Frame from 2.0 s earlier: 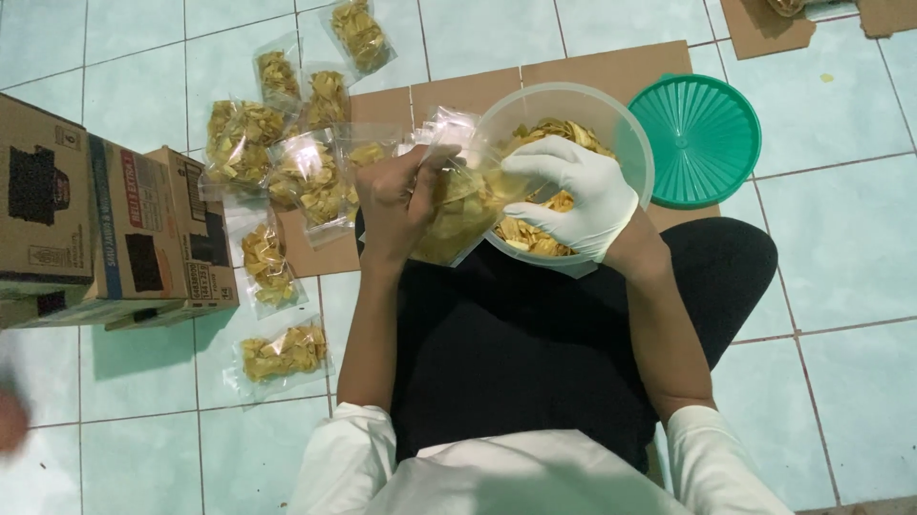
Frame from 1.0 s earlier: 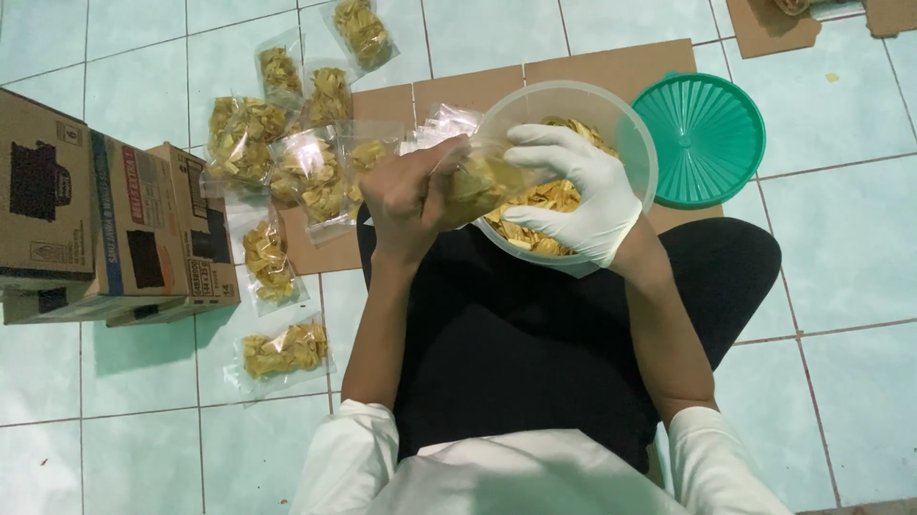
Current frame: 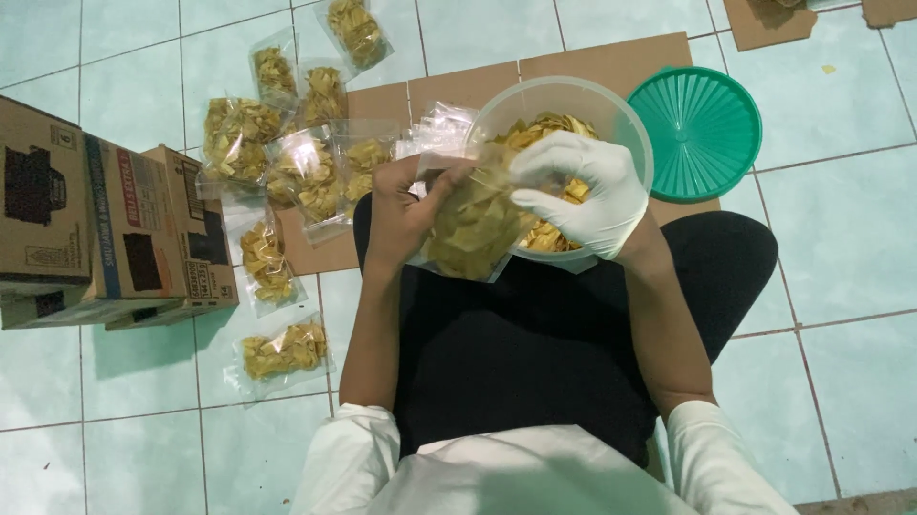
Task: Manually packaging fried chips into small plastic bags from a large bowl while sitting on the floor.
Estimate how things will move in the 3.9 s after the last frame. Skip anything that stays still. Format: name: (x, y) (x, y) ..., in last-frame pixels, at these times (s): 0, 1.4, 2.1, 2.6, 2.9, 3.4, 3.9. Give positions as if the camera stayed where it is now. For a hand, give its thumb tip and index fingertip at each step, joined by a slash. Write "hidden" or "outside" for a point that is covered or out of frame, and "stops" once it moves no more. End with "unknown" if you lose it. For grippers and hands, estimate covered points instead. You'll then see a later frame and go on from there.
clear plastic bag of chips: (471, 217) (471, 233) (469, 241) (474, 232) (468, 236) (462, 216) (460, 222)
left hand: (465, 171)/(472, 172) (459, 167)/(464, 206) (469, 168)/(485, 199) (477, 186)/(476, 196) (482, 184)/(484, 189) (452, 158)/(461, 166) (440, 155)/(449, 169)
right hand: (508, 193)/(510, 177) (510, 232)/(506, 199) (507, 245)/(496, 217) (500, 215)/(508, 172) (495, 198)/(495, 187) (509, 184)/(513, 162) (504, 200)/(507, 170)

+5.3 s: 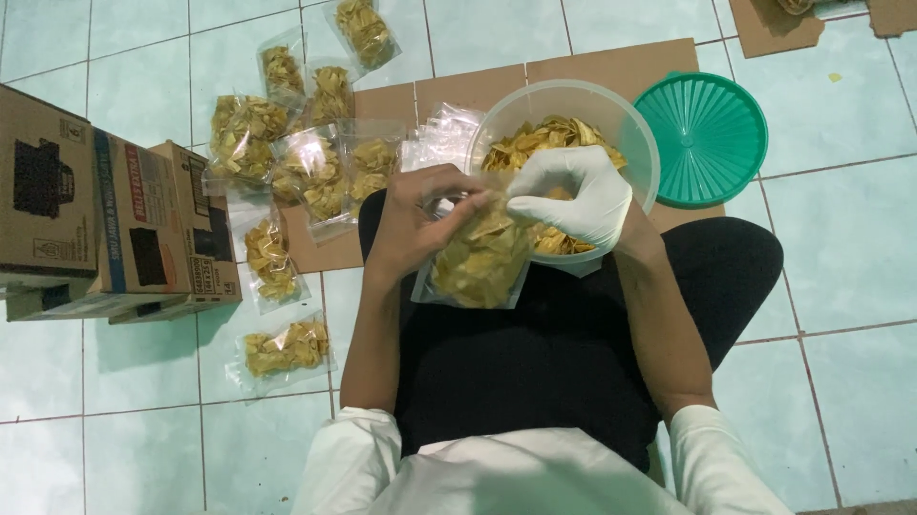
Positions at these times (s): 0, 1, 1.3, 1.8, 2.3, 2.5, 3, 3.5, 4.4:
left hand: (490, 195)/(493, 191) (473, 184)/(493, 187) (480, 184)/(495, 198) (494, 200)/(496, 189) (482, 187)/(485, 190) (491, 199)/(496, 205) (498, 209)/(506, 211) (488, 206)/(493, 197) (502, 213)/(504, 212)
right hand: (508, 210)/(510, 197) (508, 227)/(512, 197) (507, 247)/(504, 222) (517, 212)/(532, 210) (518, 207)/(517, 158) (514, 218)/(514, 200) (508, 221)/(510, 216) (534, 215)/(534, 205) (519, 221)/(522, 214)

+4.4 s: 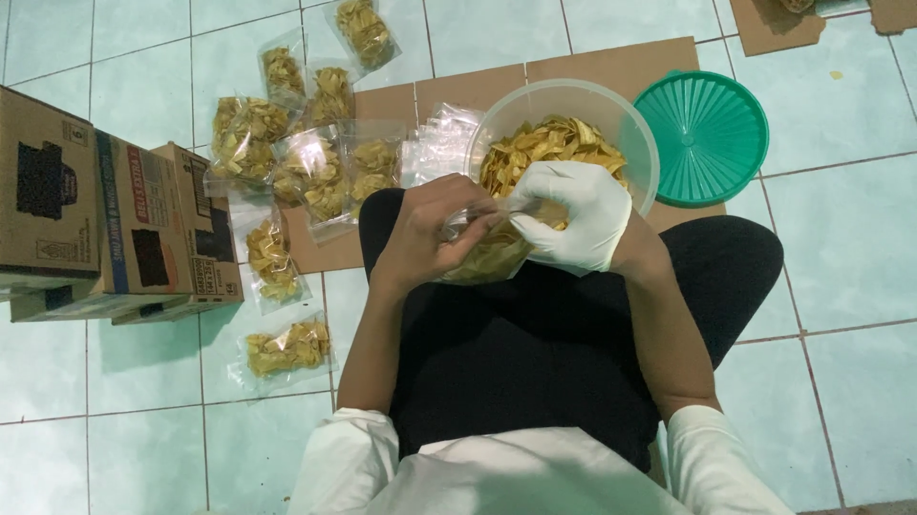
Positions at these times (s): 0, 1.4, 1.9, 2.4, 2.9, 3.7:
clear plastic bag of chips: (486, 243) (475, 218) (480, 213) (483, 224) (472, 216) (479, 220)
left hand: (498, 213)/(500, 212) (447, 159)/(460, 179) (488, 172)/(490, 174) (450, 166)/(483, 177) (432, 150)/(461, 194) (475, 175)/(481, 182)
right hand: (515, 221)/(517, 214) (537, 174)/(546, 181) (500, 184)/(510, 168) (513, 177)/(517, 174) (523, 175)/(526, 171) (510, 171)/(519, 171)

